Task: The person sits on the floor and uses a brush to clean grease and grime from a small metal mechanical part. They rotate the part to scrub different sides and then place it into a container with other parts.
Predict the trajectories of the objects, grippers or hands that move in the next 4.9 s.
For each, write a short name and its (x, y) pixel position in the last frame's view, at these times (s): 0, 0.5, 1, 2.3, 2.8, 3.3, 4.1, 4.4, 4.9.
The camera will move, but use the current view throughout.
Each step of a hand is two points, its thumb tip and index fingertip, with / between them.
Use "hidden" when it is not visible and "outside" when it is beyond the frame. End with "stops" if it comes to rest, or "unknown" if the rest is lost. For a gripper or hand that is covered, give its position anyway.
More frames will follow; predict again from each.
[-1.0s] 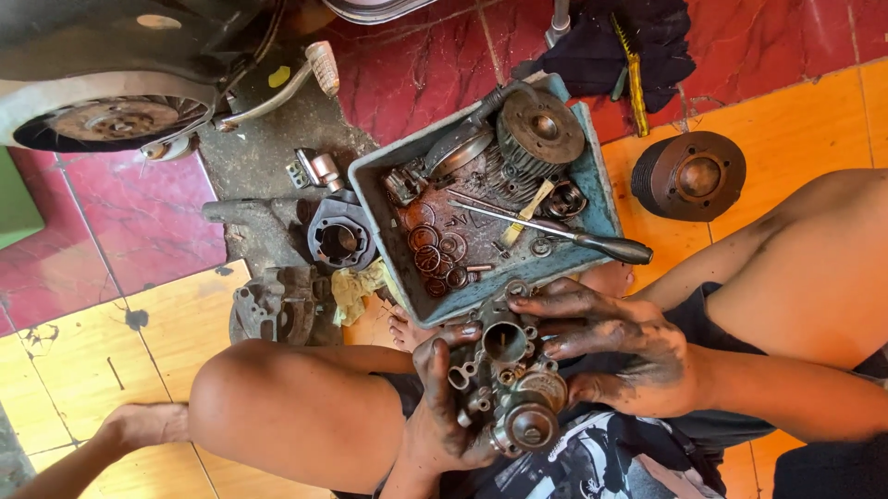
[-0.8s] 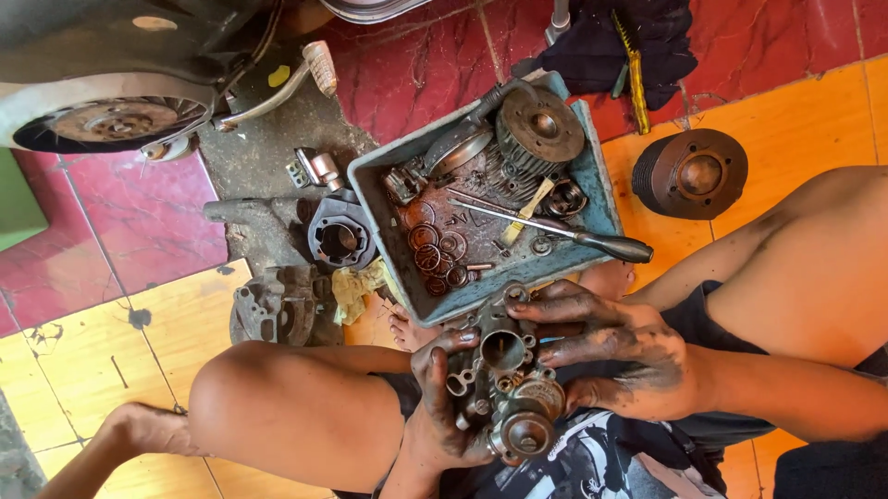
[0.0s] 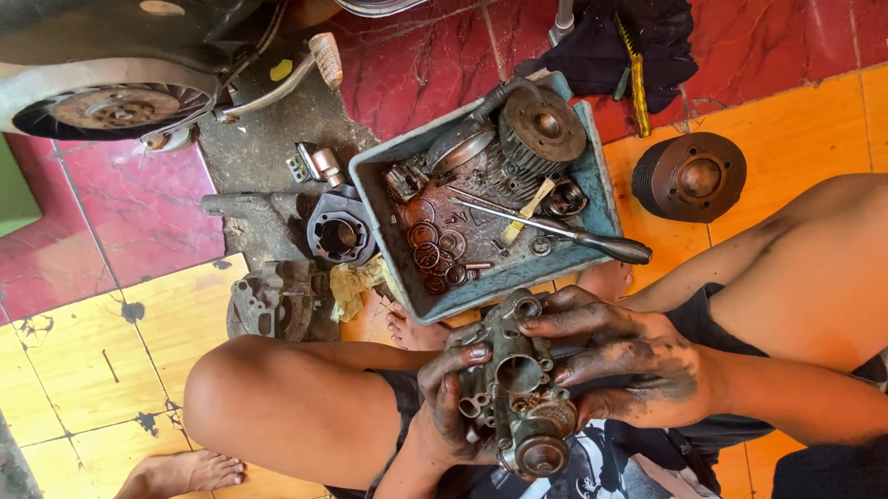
greasy metal carburetor: (518, 391) (494, 351) (488, 337) (373, 292) (360, 287) (377, 275) (382, 271) (378, 273) (386, 277)
left hand: (525, 442)/(452, 379) (502, 412)/(441, 355) (477, 404)/(432, 317) (336, 295)/(382, 248) (317, 287)/(350, 248) (337, 269)/(374, 238) (342, 266)/(379, 236) (338, 266)/(376, 235) (350, 268)/(389, 238)
right hand: (582, 416)/(563, 379) (551, 382)/(541, 302) (526, 374)/(583, 280) (584, 192)/(589, 132) (519, 286)/(520, 274) (511, 250)/(505, 234) (486, 258)/(488, 246) (463, 222)/(469, 217) (463, 221)/(465, 200)

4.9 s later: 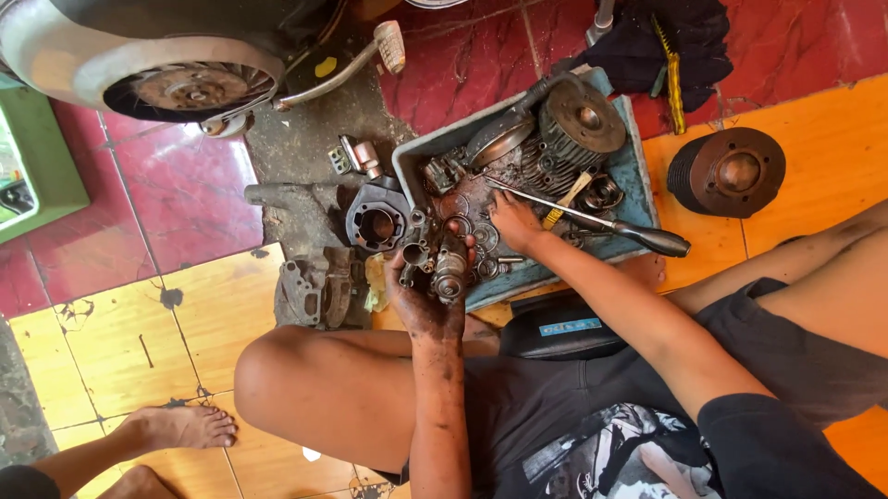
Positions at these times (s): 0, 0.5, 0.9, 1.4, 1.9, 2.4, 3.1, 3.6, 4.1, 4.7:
greasy metal carburetor: (434, 259) (427, 254) (428, 253) (427, 255) (429, 251) (434, 249) (464, 252) (468, 248) (459, 246) (470, 244)
small metal bolt: hidden hidden hidden hidden hidden (497, 227) (517, 264) (508, 267) (509, 268) (497, 275)
left hand: (402, 249)/(438, 222) (395, 246)/(428, 221) (394, 248)/(427, 223) (393, 246)/(426, 223) (393, 247)/(426, 223) (398, 244)/(431, 221) (432, 243)/(460, 227) (440, 239)/(464, 227) (437, 238)/(463, 228) (445, 239)/(464, 225)
right hand: (496, 216)/(497, 196) (502, 225)/(501, 220) (498, 229)/(494, 222) (516, 241)/(515, 221) (506, 224)/(499, 215) (499, 225)/(496, 225) (525, 277)/(525, 268) (529, 268)/(511, 263) (520, 271)/(512, 264) (507, 284)/(512, 275)

